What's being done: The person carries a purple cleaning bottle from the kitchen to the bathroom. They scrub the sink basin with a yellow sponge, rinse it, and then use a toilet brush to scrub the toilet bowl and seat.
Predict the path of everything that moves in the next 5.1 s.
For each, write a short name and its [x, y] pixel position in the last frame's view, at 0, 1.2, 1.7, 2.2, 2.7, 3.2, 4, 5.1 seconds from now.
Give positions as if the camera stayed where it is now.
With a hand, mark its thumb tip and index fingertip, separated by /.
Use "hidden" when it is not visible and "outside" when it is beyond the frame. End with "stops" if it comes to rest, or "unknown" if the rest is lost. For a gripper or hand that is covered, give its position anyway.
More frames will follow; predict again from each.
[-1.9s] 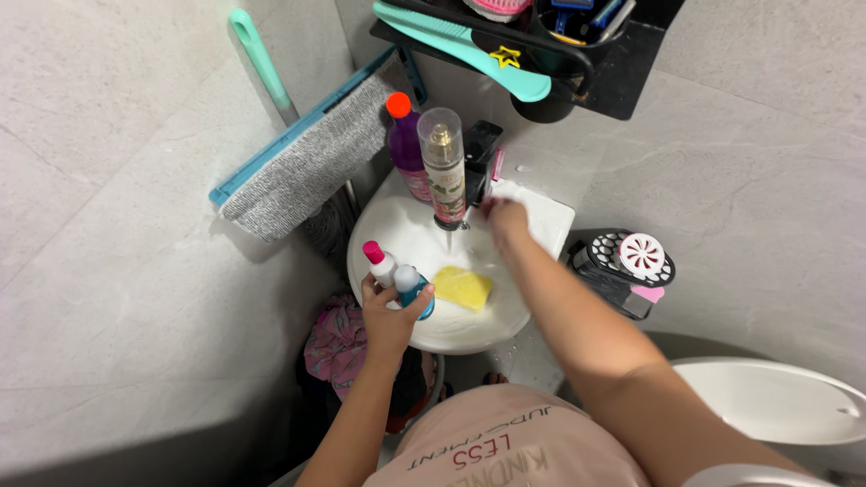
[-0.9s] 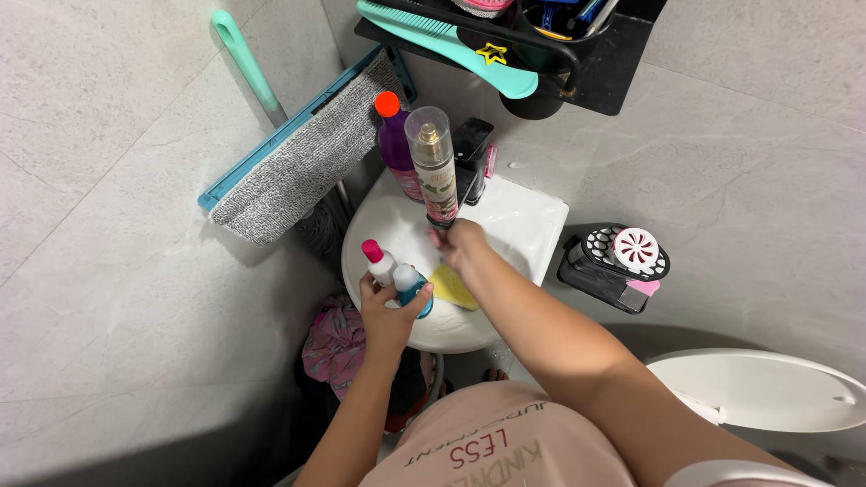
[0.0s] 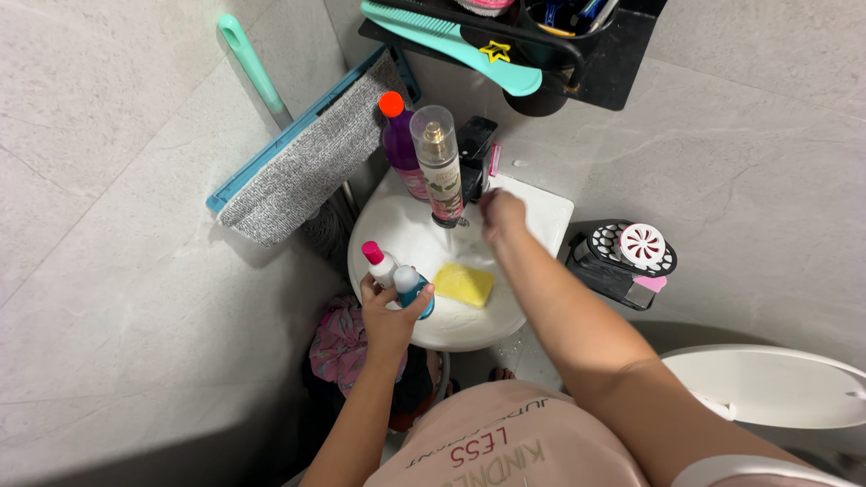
small white bottle with pink cap: [383, 269] [390, 282] [384, 275] [416, 268] [389, 281] [393, 274] [393, 280] [379, 282]
small blue bottle with pale cap: [414, 294] [421, 305] [414, 297] [444, 295] [420, 305] [423, 298] [420, 305] [407, 306]
left hand: [430, 292]/[417, 277] [436, 303]/[419, 288] [431, 296]/[416, 284] [459, 296]/[446, 289] [437, 305]/[423, 293] [439, 298]/[426, 285] [438, 306]/[422, 291] [425, 306]/[411, 294]
right hand: [491, 198]/[488, 195] [490, 244]/[501, 217] [464, 208]/[457, 210] [487, 194]/[501, 172] [460, 235]/[454, 237] [513, 200]/[513, 184] [484, 217]/[506, 188] [454, 224]/[445, 220]

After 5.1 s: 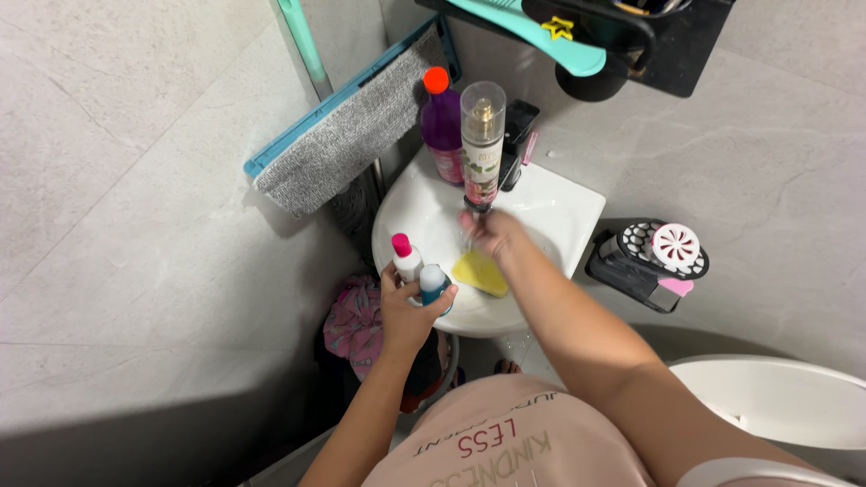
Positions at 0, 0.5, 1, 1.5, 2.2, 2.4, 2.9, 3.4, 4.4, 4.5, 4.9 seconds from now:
small white bottle with pink cap: [407, 262] [413, 265] [410, 266] [414, 268] [414, 273] [414, 272] [412, 277] [415, 273] [381, 285] [379, 279] [380, 270]
small blue bottle with pale cap: [434, 288] [440, 291] [437, 293] [441, 296] [441, 299] [441, 299] [437, 303] [441, 300] [409, 306] [407, 301] [406, 293]
left hand: [453, 290]/[438, 277] [458, 295]/[446, 285] [456, 297]/[443, 286] [458, 298]/[446, 289] [459, 304]/[447, 296] [459, 303]/[446, 295] [458, 307]/[443, 295] [460, 303]/[447, 293] [428, 309]/[416, 299] [428, 307]/[416, 298] [426, 299]/[411, 289]
right hand: [479, 213]/[470, 208] [510, 190]/[511, 170] [485, 199]/[475, 193] [477, 202]/[468, 200] [528, 189]/[527, 186] [471, 225]/[464, 226] [524, 186]/[529, 163] [524, 207]/[546, 177] [497, 188]/[485, 174] [499, 189]/[490, 169] [474, 209]/[462, 209]

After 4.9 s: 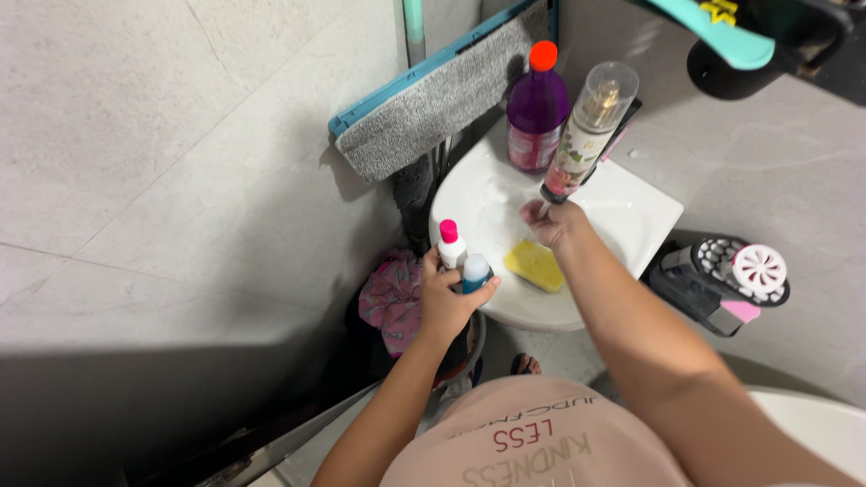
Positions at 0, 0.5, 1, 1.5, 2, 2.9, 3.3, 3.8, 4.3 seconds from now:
small white bottle with pink cap: [452, 249] [460, 245] [484, 244] [460, 255] [478, 251] [553, 243] [514, 239] [457, 252] [447, 254]
small blue bottle with pale cap: [475, 276] [485, 275] [506, 275] [485, 286] [503, 284] [566, 281] [537, 273] [486, 282] [477, 284]
yellow sponge with grey scouring side: [534, 265] [534, 265] [543, 234] [531, 223] [541, 231] [576, 275] [619, 195] [583, 248] [565, 246]
tall clear floral body mist bottle: [587, 134] [587, 134] [587, 134] [587, 134] [587, 134] [587, 134] [587, 134] [539, 234] [540, 226]
left hand: [496, 285]/[480, 273] [504, 280]/[491, 269] [526, 283]/[512, 267] [506, 289]/[490, 271] [523, 291]/[509, 272] [584, 297]/[571, 275] [560, 280]/[545, 262] [507, 283]/[490, 267] [498, 285]/[482, 268]
right hand: [539, 200]/[526, 198] [532, 237]/[533, 227] [546, 206]/[532, 207] [529, 206]/[525, 194] [536, 201]/[532, 225] [562, 292]/[569, 266] [590, 184]/[619, 153] [532, 266]/[548, 233] [528, 236]/[552, 224]

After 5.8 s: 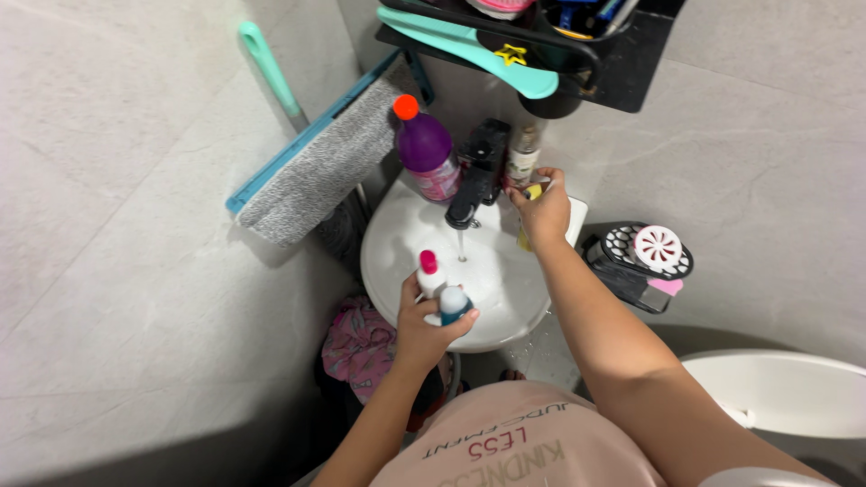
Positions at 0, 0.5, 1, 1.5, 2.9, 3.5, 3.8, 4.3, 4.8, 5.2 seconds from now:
small white bottle with pink cap: [432, 279] [526, 248] [485, 250] [463, 250] [532, 231] [550, 176] stops
small blue bottle with pale cap: [455, 308] [514, 281] [461, 281] [424, 269] [447, 256] [501, 253] [519, 195] [527, 192] stops
yellow sponge with grey scouring side: [529, 216] [582, 270] [517, 278] [493, 272] [546, 268] [552, 225] [569, 256] [545, 274] [499, 291] [449, 259]
left hand: [475, 317]/[464, 300] [527, 278]/[532, 264] [468, 269]/[468, 272] [431, 257]/[428, 261] [454, 248]/[433, 235] [509, 254]/[497, 230] [529, 202]/[511, 177] [512, 224]/[497, 198] [444, 251]/[451, 235] [440, 245]/[442, 252]
right hand: [510, 192]/[541, 174] [538, 253]/[527, 234] [483, 262]/[487, 239] [461, 254]/[471, 230] [526, 232]/[548, 217] [538, 194]/[569, 178] [563, 223]/[584, 217] [534, 237]/[546, 238] [491, 260]/[532, 224] [449, 215]/[435, 223]

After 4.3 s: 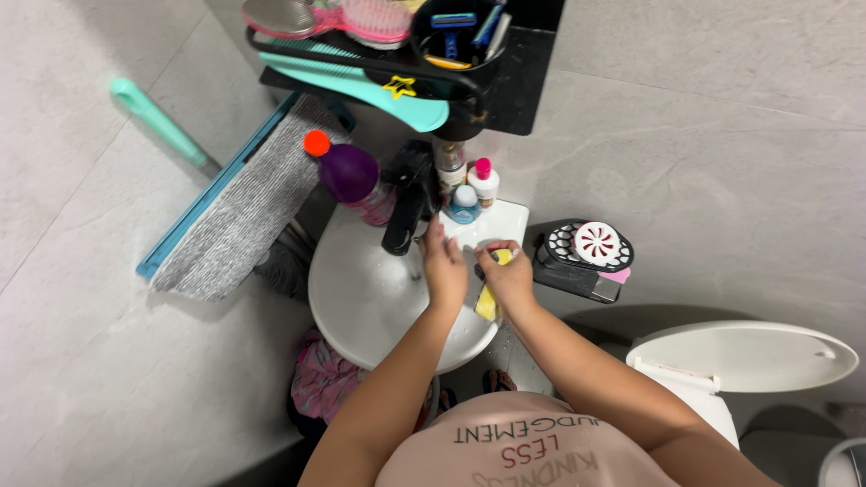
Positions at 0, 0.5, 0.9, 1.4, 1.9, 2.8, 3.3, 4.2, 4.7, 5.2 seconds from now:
yellow sponge with grey scouring side: [492, 285] [454, 307] [399, 283] [400, 302] [386, 302] [329, 347] [348, 327] [353, 343] [372, 325] [381, 329]
left hand: [453, 241]/[434, 216] [393, 274]/[398, 257] [385, 271]/[392, 276] [400, 289]/[393, 289] [386, 291]/[358, 285] [317, 337]/[307, 326] [337, 315]/[327, 305] [344, 334]/[333, 322] [366, 316]/[353, 303] [375, 318]/[362, 303]
right hand: [476, 250]/[489, 249] [441, 276]/[476, 234] [391, 238]/[379, 248] [453, 249]/[458, 248] [456, 357]/[451, 344] [403, 355]/[387, 337] [394, 283]/[380, 265] [386, 238]/[371, 251] [385, 251]/[391, 265] [432, 344]/[432, 333]

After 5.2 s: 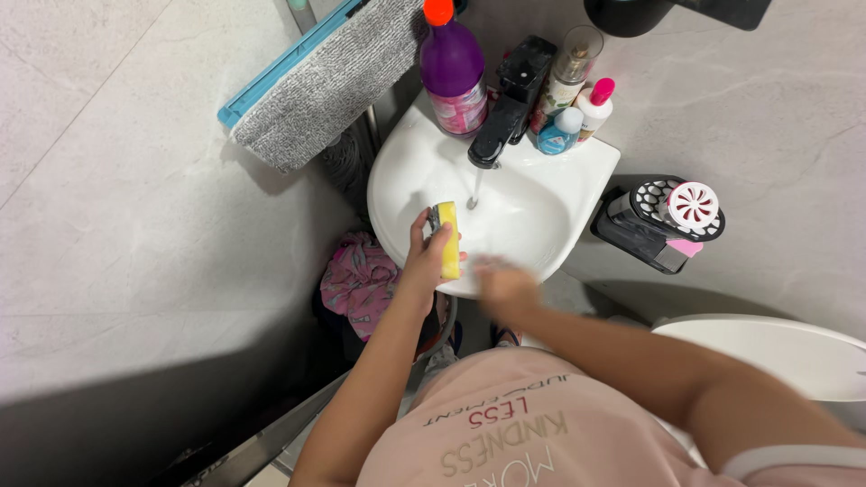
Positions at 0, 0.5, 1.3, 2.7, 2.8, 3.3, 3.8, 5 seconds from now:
yellow sponge with grey scouring side: [445, 239] [391, 244] [400, 232] [406, 187] [406, 197] [393, 185] [399, 176] [483, 43]
purple cleaning bottle with orange cap: [452, 70] [452, 70] [452, 70] [387, 193] [386, 201] [373, 188] [380, 182] [447, 72]
left hand: [447, 226]/[428, 211] [390, 231]/[373, 218] [403, 223]/[382, 210] [408, 181]/[396, 174] [404, 192]/[391, 183] [393, 180]/[380, 168] [400, 169]/[387, 162] [490, 35]/[475, 26]
right hand: [483, 270]/[481, 260] [473, 155]/[458, 162] [490, 156]/[481, 152] [467, 146]/[455, 119] [455, 133]/[450, 98] [440, 127]/[431, 98] [497, 167]/[474, 144] [480, 180]/[474, 181]

